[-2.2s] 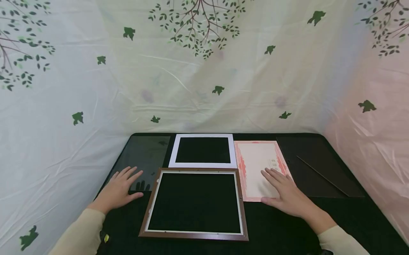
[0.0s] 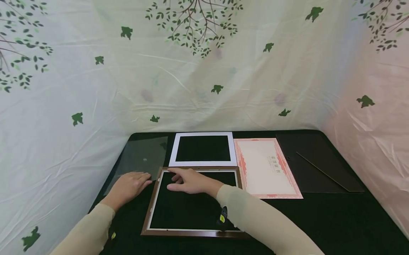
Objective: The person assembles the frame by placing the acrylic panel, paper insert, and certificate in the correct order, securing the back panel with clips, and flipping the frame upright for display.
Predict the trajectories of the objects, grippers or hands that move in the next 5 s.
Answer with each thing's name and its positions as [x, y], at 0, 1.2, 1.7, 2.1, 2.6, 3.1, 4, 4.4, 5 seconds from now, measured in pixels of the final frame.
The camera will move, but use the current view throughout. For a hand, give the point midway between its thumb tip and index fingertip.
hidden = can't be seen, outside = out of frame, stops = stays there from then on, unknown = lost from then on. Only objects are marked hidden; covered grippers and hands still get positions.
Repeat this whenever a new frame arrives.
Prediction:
clear acrylic panel: [139, 164] [159, 170] [180, 179] [197, 189] [208, 191] [202, 184] [200, 189] [198, 198] [198, 200]
left hand: [151, 179] [161, 170] [153, 160] [163, 163] [174, 171] [168, 171] [166, 180] [166, 192] [165, 195]
right hand: [170, 177] [182, 166] [214, 160] [240, 164] [246, 164] [246, 164] [235, 182] [233, 186] [230, 189]

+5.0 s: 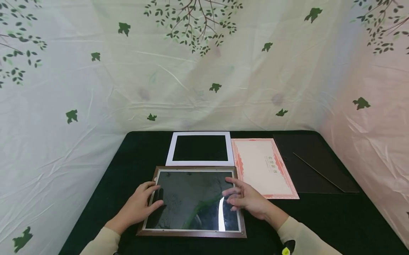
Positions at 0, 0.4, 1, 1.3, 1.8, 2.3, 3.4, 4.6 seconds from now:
left hand: [163, 194] [164, 196] [167, 199] [167, 200] [167, 200] [167, 199] [165, 195] [173, 151]
right hand: [228, 189] [226, 189] [227, 190] [227, 190] [229, 194] [230, 197] [230, 194] [229, 153]

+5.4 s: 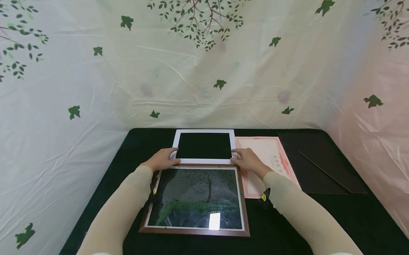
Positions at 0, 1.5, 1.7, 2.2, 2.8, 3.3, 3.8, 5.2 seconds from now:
white paper mat border: [204, 146] [204, 142] [205, 140] [204, 147] [204, 152] [203, 163] [202, 177] [200, 198]
left hand: [180, 154] [179, 155] [179, 151] [172, 148] [171, 151] [169, 161] [168, 175] [165, 193]
right hand: [231, 155] [234, 148] [237, 147] [241, 156] [242, 161] [239, 164] [239, 178] [239, 196]

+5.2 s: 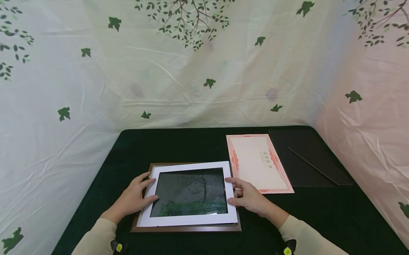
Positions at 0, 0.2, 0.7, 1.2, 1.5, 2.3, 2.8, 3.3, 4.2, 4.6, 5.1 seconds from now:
clear acrylic panel: [190, 193] [190, 193] [190, 193] [190, 193] [190, 193] [189, 170] [186, 173] stops
white paper mat border: [190, 192] [190, 192] [188, 193] [189, 193] [188, 192] [189, 171] stops
brown wooden picture frame: [189, 195] [189, 195] [189, 195] [189, 195] [188, 193] [189, 171] stops
left hand: [157, 188] [157, 188] [156, 187] [155, 189] [156, 186] [161, 166] [160, 165] [204, 167] [248, 192] stops
right hand: [227, 190] [226, 190] [225, 191] [227, 192] [227, 189] [225, 166] [229, 167] [270, 171] [290, 183] [290, 179] [287, 169]

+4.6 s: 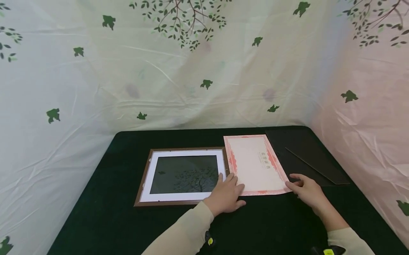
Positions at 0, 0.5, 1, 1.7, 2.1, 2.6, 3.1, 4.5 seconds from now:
pink-bordered certificate: [254, 164] [254, 165] [255, 162] [247, 149] [238, 147] [228, 136] [224, 139] [212, 154]
left hand: [245, 195] [247, 196] [242, 184] [238, 166] [224, 153] [206, 147] [194, 144] [174, 146]
right hand: [288, 179] [285, 170] [285, 166] [265, 143] [245, 137] [253, 136] [266, 134] [242, 146]

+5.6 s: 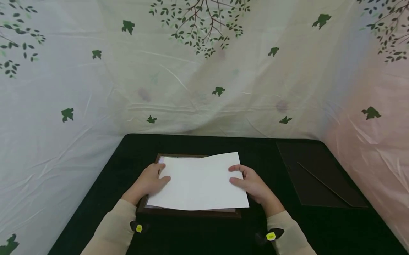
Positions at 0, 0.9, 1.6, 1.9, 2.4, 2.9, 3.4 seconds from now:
left hand: [167, 170] [165, 175] [165, 176] [165, 177] [176, 191] unknown
right hand: [229, 173] [223, 179] [225, 179] [226, 181] [225, 183] stops

